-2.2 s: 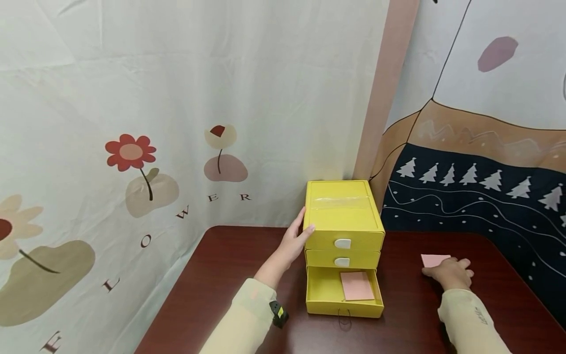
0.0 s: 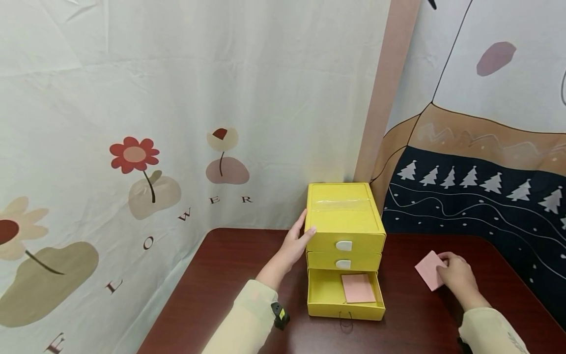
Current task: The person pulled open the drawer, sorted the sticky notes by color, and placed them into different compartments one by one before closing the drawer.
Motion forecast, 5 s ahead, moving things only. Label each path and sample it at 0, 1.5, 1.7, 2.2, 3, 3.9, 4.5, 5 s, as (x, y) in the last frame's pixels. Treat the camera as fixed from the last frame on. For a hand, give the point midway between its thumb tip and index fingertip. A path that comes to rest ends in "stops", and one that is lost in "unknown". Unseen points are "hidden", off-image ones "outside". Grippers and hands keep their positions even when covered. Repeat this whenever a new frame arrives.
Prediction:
pink sticky note pad: (432, 270) (426, 268) (425, 269) (420, 271) (403, 275) (384, 280) (363, 287) (355, 287)
right hand: (435, 262) (420, 271) (419, 272) (417, 275) (402, 283) (382, 287) (361, 292) (352, 292)

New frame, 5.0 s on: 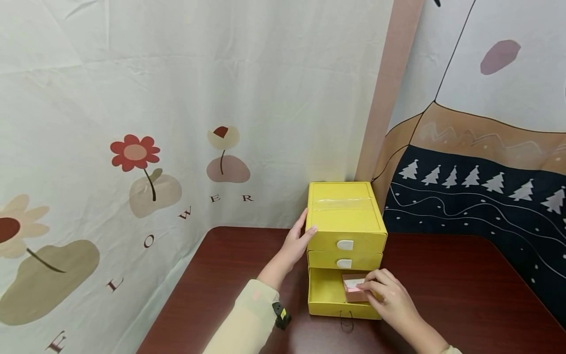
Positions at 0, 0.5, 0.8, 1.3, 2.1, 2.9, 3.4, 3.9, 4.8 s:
pink sticky note pad: (356, 286) (349, 285) (345, 284) (340, 285) (337, 285) stops
right hand: (353, 291) (347, 290) (342, 289) (336, 288) stops

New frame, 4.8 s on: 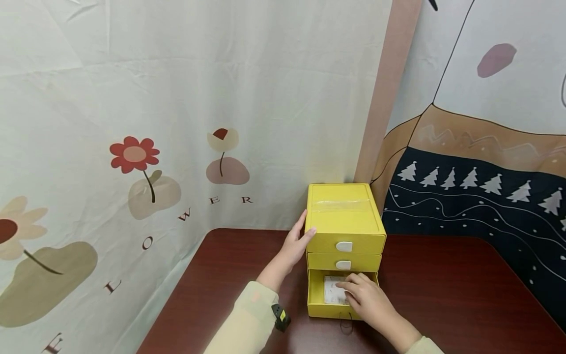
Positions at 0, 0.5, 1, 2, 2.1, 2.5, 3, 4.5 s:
yellow drawer with wire loop handle: (346, 299) (346, 299) (345, 299) (343, 293) (343, 292) (343, 289) (343, 288) (343, 282)
right hand: (334, 291) (346, 302) (358, 314) (357, 301) (356, 300) (354, 294) stops

